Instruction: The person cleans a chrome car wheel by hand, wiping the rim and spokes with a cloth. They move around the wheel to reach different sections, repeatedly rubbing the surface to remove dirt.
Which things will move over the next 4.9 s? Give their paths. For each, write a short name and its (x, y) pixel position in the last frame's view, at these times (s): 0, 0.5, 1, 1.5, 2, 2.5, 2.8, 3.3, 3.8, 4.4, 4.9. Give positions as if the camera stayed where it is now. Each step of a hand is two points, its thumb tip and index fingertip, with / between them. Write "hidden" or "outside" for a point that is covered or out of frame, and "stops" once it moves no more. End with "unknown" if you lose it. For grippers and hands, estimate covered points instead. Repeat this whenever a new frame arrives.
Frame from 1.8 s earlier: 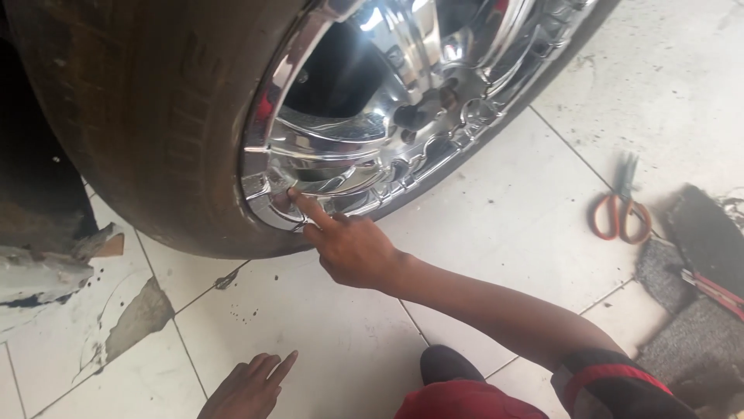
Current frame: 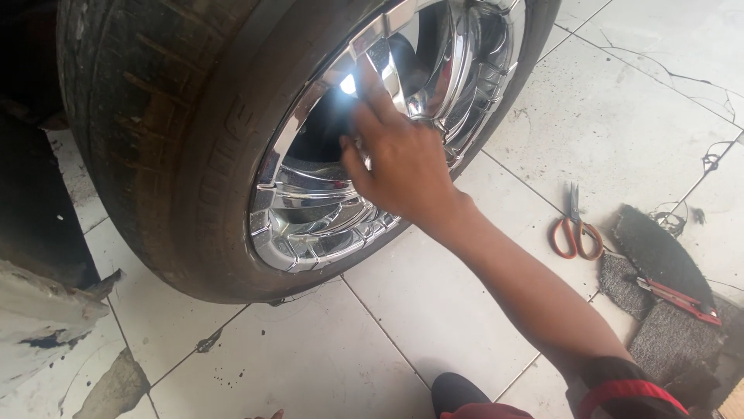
right hand: (355, 141)/(365, 132) (367, 161)/(373, 160) (438, 110)/(447, 110) (444, 79)/(457, 104) (439, 89)/(450, 111) (356, 225)/(365, 227) (344, 233)/(358, 243) (403, 239)/(403, 239) (349, 303)/(295, 295) (483, 243)/(458, 257) (459, 262)/(450, 228)

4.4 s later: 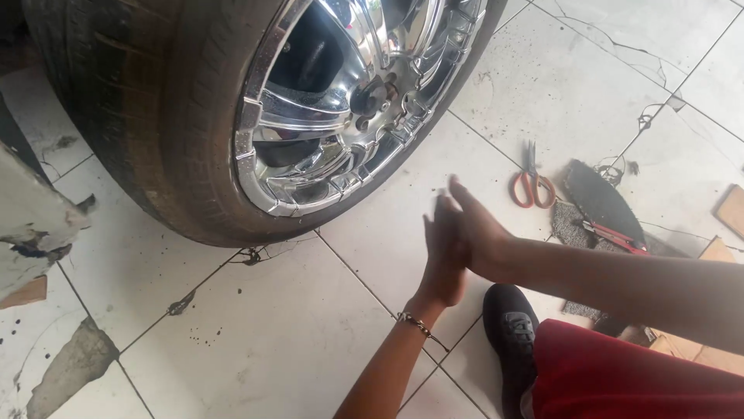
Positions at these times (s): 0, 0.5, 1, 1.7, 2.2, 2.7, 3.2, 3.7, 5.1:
left hand: (404, 220)/(447, 198) (387, 212)/(433, 188) (319, 198)/(316, 176) (384, 339)/(386, 322) (358, 353)/(359, 337) (354, 356)/(357, 337) (350, 356)/(354, 341) (345, 358)/(352, 342) (340, 366)/(340, 360)
right hand: (462, 180)/(439, 204) (441, 207)/(431, 181) (397, 210)/(378, 183) (391, 199)/(376, 164) (383, 204)/(373, 178) (374, 206)/(365, 183) (357, 239)/(358, 234) (340, 256)/(344, 252) (321, 244)/(322, 243)

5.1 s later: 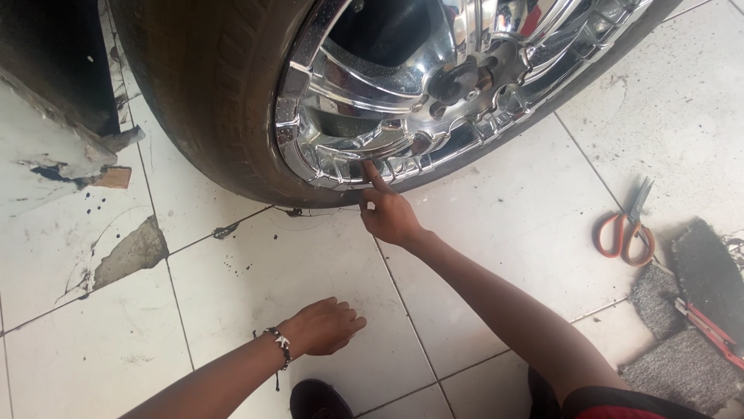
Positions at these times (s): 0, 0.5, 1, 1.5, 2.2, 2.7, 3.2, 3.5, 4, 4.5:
left hand: (344, 334)/(346, 329) (347, 334)/(351, 326) (343, 336)/(345, 329) (341, 331)/(342, 324) (339, 333)/(339, 328) (337, 334)/(335, 328) stops
right hand: (362, 209)/(363, 209) (373, 217)/(374, 214) (365, 224)/(369, 223) (342, 231)/(346, 225) (339, 212)/(331, 154) (349, 209)/(329, 157) (334, 208)/(324, 156) (315, 211)/(307, 139) (279, 197)/(293, 115) (264, 182)/(301, 104)

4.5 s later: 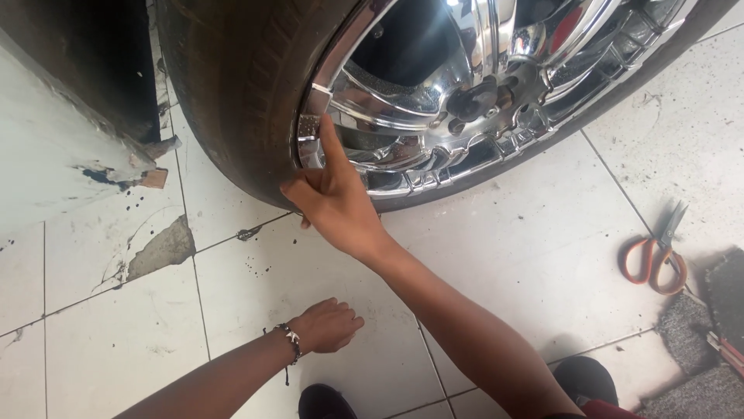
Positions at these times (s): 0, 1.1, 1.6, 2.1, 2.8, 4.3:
left hand: (347, 337)/(346, 330) (343, 332)/(343, 326) (354, 324)/(354, 319) (443, 199)/(471, 166) (472, 103)/(466, 62) outside
right hand: (292, 191)/(331, 117) (349, 126)/(366, 59) (433, 119)/(437, 80) (479, 65)/outside (569, 88)/outside (602, 30)/(621, 6)

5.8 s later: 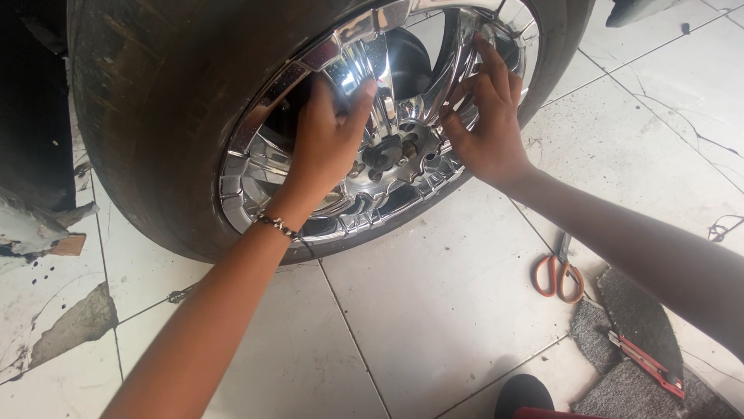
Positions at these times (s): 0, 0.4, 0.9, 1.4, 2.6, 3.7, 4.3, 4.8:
left hand: (371, 86)/(354, 80) (380, 175)/(346, 115) (338, 181)/(347, 133) (340, 189)/(350, 137) (361, 185)/(342, 140) (343, 173)/(355, 117) (352, 187)/(356, 119) (356, 197)/(356, 121)
right hand: (452, 116)/(459, 104) (450, 122)/(458, 106) (451, 121)/(461, 106) (454, 122)/(460, 105) (454, 119)/(462, 97) (419, 154)/(422, 88) (410, 150)/(408, 93) (486, 115)/(508, 53)

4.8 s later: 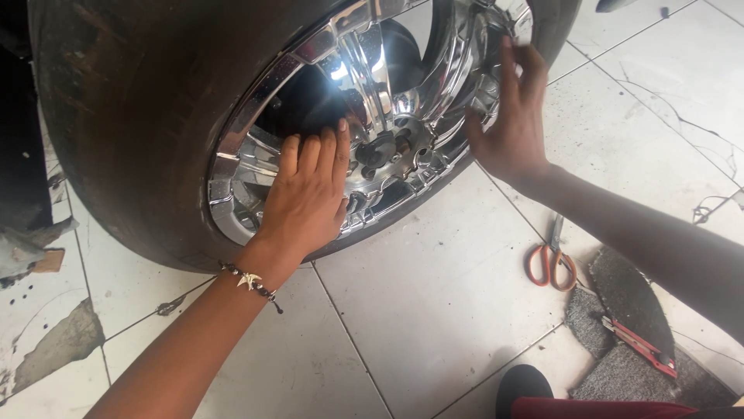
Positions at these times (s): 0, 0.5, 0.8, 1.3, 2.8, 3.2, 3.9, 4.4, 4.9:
right hand: (470, 110)/(490, 48) (422, 178)/(441, 111) (476, 149)/(462, 91) (475, 143)/(460, 93) (461, 185)/(440, 143) (454, 175)/(437, 153) (457, 168)/(454, 126) (459, 175)/(438, 143) (471, 155)/(464, 114)

